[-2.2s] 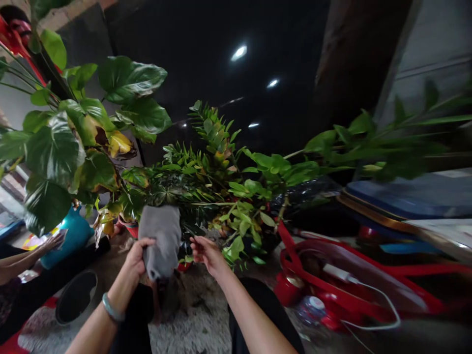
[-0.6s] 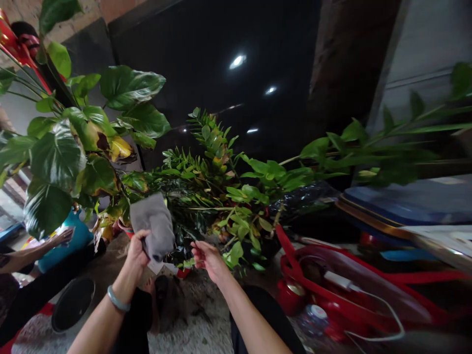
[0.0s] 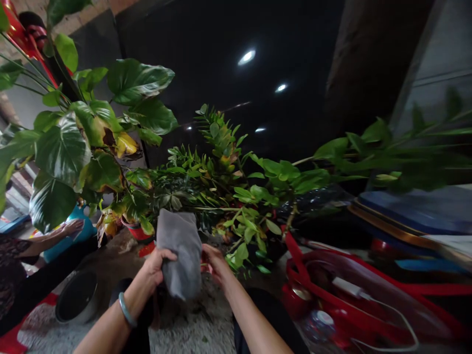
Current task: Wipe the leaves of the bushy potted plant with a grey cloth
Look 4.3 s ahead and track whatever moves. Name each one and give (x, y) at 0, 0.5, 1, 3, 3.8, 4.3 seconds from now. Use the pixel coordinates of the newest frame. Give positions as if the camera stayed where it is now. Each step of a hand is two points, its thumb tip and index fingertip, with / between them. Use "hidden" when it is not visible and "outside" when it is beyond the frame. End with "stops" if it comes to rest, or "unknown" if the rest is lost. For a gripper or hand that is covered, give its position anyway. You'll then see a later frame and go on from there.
grey cloth: (179, 253) (196, 248) (180, 244) (182, 259) (198, 280) (200, 288)
left hand: (176, 264)/(178, 253) (193, 243)/(189, 234) (180, 255)/(175, 246) (177, 268)/(175, 256) (196, 302)/(200, 283) (192, 306)/(198, 288)

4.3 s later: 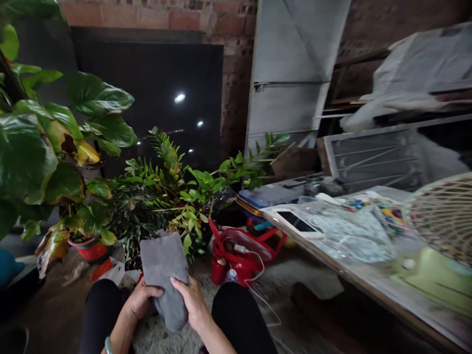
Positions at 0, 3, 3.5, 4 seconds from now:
grey cloth: (166, 276) (142, 233) (148, 218) (149, 219)
left hand: (161, 295)/(164, 279) (117, 244)/(126, 242) (130, 247)/(127, 242) (130, 249)/(127, 245)
right hand: (172, 280)/(174, 275) (143, 231)/(145, 230) (148, 217)/(151, 216) (150, 217)/(152, 216)

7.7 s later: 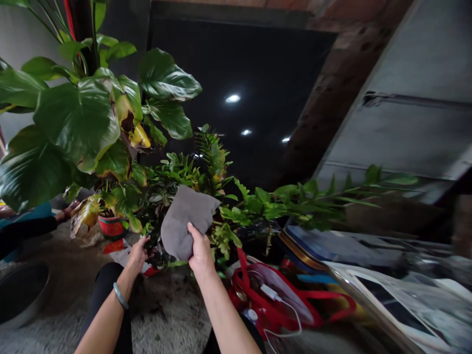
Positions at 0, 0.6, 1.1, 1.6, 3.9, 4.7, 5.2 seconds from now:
grey cloth: (187, 221) (155, 243) (158, 244) (188, 226) (163, 275) (166, 283) (171, 292)
right hand: (187, 228)/(185, 226) (158, 240)/(158, 238) (162, 244)/(162, 242) (191, 229)/(189, 228) (170, 277)/(168, 271) (180, 294)/(184, 269) (177, 304)/(174, 289)

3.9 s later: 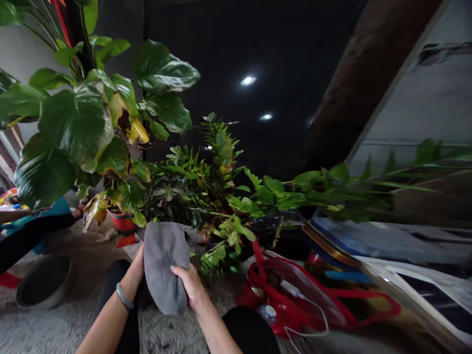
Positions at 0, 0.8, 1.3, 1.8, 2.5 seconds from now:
grey cloth: (166, 265) (169, 274) (173, 282) (175, 292) (183, 308)
right hand: (172, 268)/(172, 263) (181, 284)/(187, 261) (176, 292)/(175, 279) (179, 287)/(177, 281) (190, 299)/(188, 289)

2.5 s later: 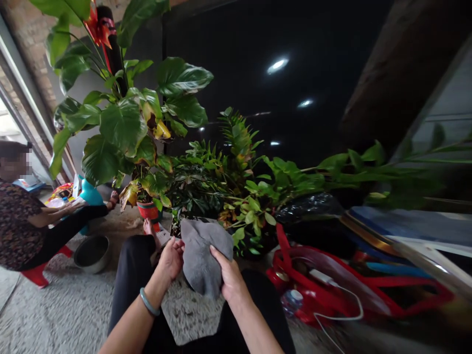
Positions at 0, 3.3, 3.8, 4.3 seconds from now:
grey cloth: (205, 256) (193, 216) (188, 223) (194, 223)
right hand: (210, 247)/(208, 246) (196, 207)/(195, 208) (191, 213)/(188, 213) (197, 213)/(196, 213)

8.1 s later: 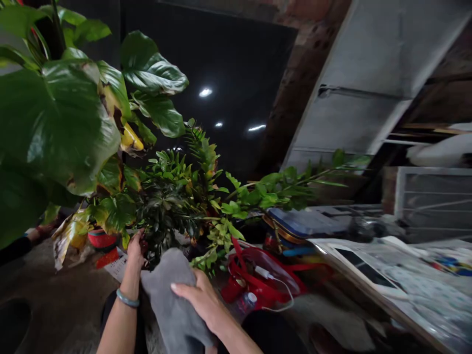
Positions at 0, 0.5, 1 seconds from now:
grey cloth: (176, 303) (168, 274) hidden
right hand: (175, 273)/(176, 266) (169, 261)/(168, 258) unknown

